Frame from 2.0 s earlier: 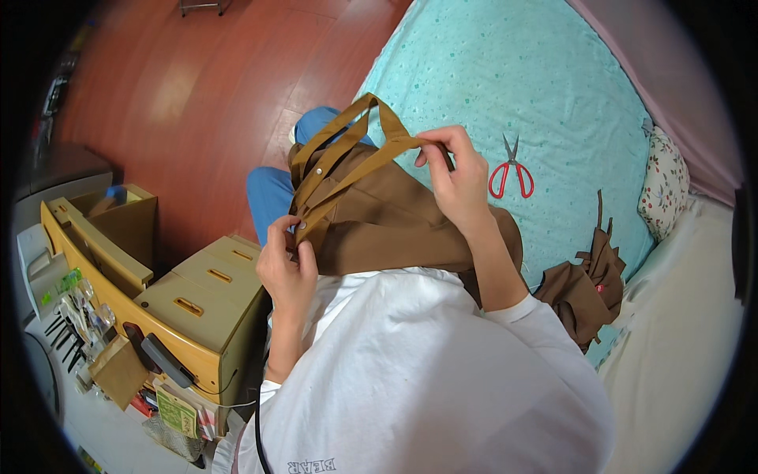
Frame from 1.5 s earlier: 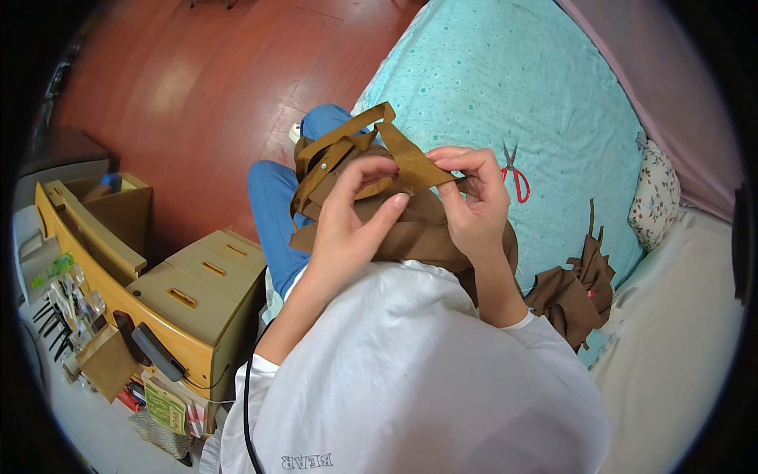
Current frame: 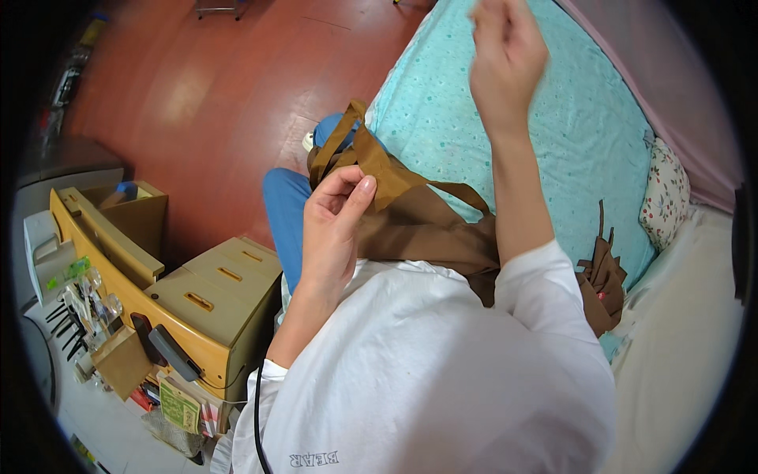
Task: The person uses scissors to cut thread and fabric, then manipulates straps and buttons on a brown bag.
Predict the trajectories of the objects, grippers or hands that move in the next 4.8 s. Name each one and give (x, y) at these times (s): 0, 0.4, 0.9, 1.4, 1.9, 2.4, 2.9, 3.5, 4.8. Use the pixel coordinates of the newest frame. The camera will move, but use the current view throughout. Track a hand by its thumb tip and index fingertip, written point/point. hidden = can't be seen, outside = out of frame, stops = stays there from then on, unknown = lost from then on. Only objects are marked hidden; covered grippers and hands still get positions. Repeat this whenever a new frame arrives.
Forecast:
brown fabric bag (apron) with straps: (409, 217) (416, 217) (430, 217) (434, 219) (438, 208) (437, 203) (433, 214) (404, 197) (424, 188)
red-handled scissors: (518, 175) (518, 175) (518, 175) (518, 175) (518, 175) (516, 176) (512, 179) (456, 229) (428, 237)
left hand: (372, 180)/(371, 173) (386, 186)/(382, 173) (412, 183)/(404, 172) (423, 190)/(412, 161) (403, 188)/(400, 182) (392, 178)/(394, 172) (343, 205)/(347, 197) (365, 216)/(370, 204) (382, 230)/(382, 218)
right hand: (465, 10)/outside (491, 80)/(496, 69) (442, 186)/(445, 167) (434, 181)/(443, 176) (501, 155)/(510, 150) (506, 179)/(523, 173) (504, 190)/(520, 177) (428, 234)/(424, 195) (419, 258)/(410, 222)

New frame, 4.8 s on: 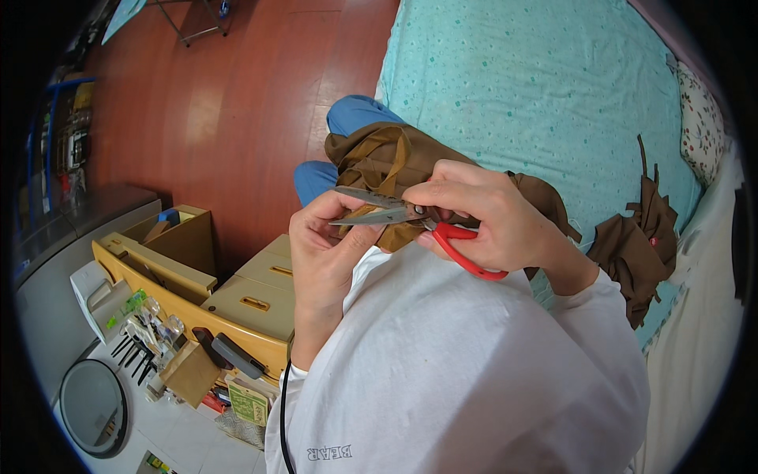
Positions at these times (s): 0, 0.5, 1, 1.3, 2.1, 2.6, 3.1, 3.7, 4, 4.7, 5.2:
brown fabric bag (apron) with straps: (415, 166) (412, 160) (414, 190) (414, 181) (407, 186) (395, 203) (381, 158) (375, 158) (372, 155) (392, 181) (403, 185)
red-handled scissors: (426, 218) (421, 204) (446, 42) (502, 101) stops
left hand: (379, 219)/(378, 207) (369, 213)/(368, 202) (337, 237)/(335, 223) (328, 260)/(326, 247) (366, 276)/(365, 262) (315, 196)/(328, 190) (350, 197)/(348, 179) (356, 205)/(353, 183) (357, 207)/(355, 188) (282, 209)/(302, 182) (346, 200)/(355, 194)
right hand: (431, 236)/(410, 203) (419, 222)/(406, 190) (445, 50)/(450, 43) (503, 102)/(508, 92) (393, 119)/(386, 121) (364, 170)/(358, 170) (373, 201)/(369, 194) (370, 193)/(368, 191) (373, 201)/(370, 193) (471, 240)/(464, 230) (570, 138)/(548, 129)

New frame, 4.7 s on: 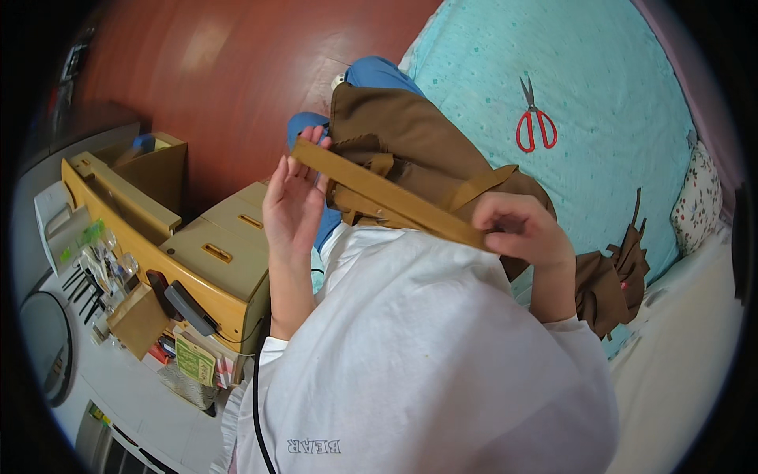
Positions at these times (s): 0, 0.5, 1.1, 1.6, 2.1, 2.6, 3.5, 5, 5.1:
brown fabric bag (apron) with straps: (420, 160) (426, 166) (438, 168) (439, 169) (438, 169) (435, 172) (424, 161) (510, 134) (510, 134)
left hand: (283, 157)/(311, 132) (353, 165)/(363, 160) (369, 191)/(368, 195) (368, 193)/(367, 198) (383, 160)/(374, 147) (336, 139)/(334, 150) (315, 150)/(318, 161) (387, 113)/(378, 102) (367, 86)/(366, 84)
right hand: (488, 245)/(484, 233) (605, 179)/(587, 163) (621, 156)/(610, 140) (616, 153)/(606, 141) (615, 182)/(606, 171) (556, 155)/(551, 136) (484, 195)/(493, 189) (620, 107)/(613, 101) (605, 124)/(606, 123)

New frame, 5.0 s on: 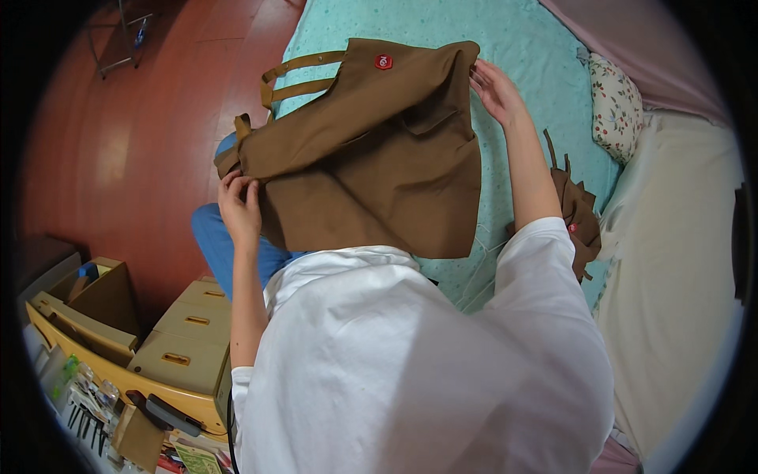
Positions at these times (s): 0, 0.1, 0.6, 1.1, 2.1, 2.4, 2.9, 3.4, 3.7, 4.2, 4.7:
brown fabric bag (apron) with straps: (373, 148) (375, 148) (358, 156) (354, 146) (351, 150) (337, 168) (337, 165) (338, 155) (338, 157) (339, 165) (344, 178)
left hand: (255, 182)/(245, 175) (228, 166)/(229, 164) (250, 186)/(226, 187) (254, 192)/(246, 205) (245, 201)/(244, 204) (216, 267)/(215, 252) (242, 261)/(228, 253) (320, 198)/(329, 187) (342, 220)/(349, 213) (357, 237)/(361, 235) (351, 238)/(357, 237)
right hand: (479, 63)/(472, 61) (472, 88)/(476, 87) (467, 177)/(467, 181) (494, 151)/(484, 149) (498, 154)/(490, 146) (526, 184)/(513, 170) (450, 177)/(446, 166) (404, 175)/(403, 161) (399, 171)/(398, 156) (416, 183)/(415, 165) (464, 250)/(461, 232)

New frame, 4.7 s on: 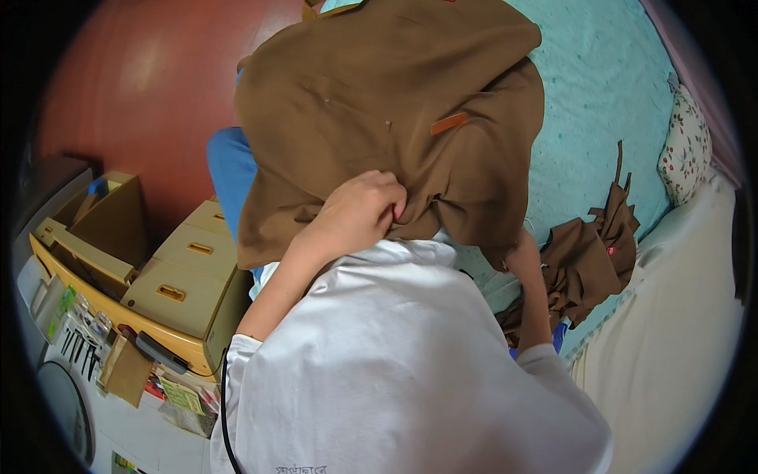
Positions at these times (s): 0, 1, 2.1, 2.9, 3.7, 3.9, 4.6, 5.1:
brown fabric bag (apron) with straps: (391, 128) (349, 148) (340, 170) (329, 189) (327, 194) stops
red-handled scissors: hidden (392, 133) (399, 197) (374, 222) (373, 220) (373, 220) (373, 223) (340, 113)
left hand: (384, 211)/(391, 211) (271, 164)/(255, 152) (305, 168)/(308, 167) (320, 222)/(326, 207) (318, 221)/(327, 212) (317, 218)/(325, 210) (318, 219)/(326, 204) (304, 228)/(307, 210)
right hand: (503, 242)/(505, 222) (385, 146)/(388, 119) (384, 211)/(388, 189) (380, 234)/(366, 211) (385, 234)/(371, 213) (383, 234)/(370, 213) (361, 239)/(372, 217) (273, 111)/(264, 67)

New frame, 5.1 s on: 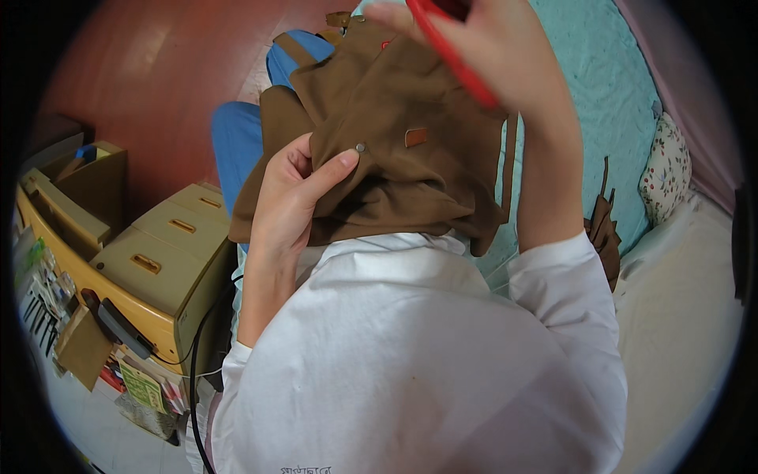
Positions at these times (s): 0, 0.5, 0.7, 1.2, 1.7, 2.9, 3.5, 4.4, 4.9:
brown fabric bag (apron) with straps: (385, 130) (368, 138) (366, 141) (376, 130) (379, 121) (377, 126) (373, 103) (376, 104) (377, 98)
red-handled scissors: (441, 36) (391, 102) (390, 115) (446, 110) (461, 114) (461, 157) (435, 152) stops
left hand: (350, 155)/(352, 143) (338, 190)/(334, 166) (330, 200)/(322, 166) (383, 147)/(368, 119) (390, 133)/(385, 130) (388, 136)/(385, 129) (391, 143)/(393, 127) (391, 141)/(394, 128) (394, 137)/(394, 130)
right hand: (390, 15)/outside (382, 122)/(379, 93) (389, 145)/(381, 113) (423, 141)/(422, 92) (425, 130)/(443, 88) (433, 181)/(437, 141) (415, 172)/(433, 133) (415, 174)/(431, 131) (411, 179)/(433, 130)

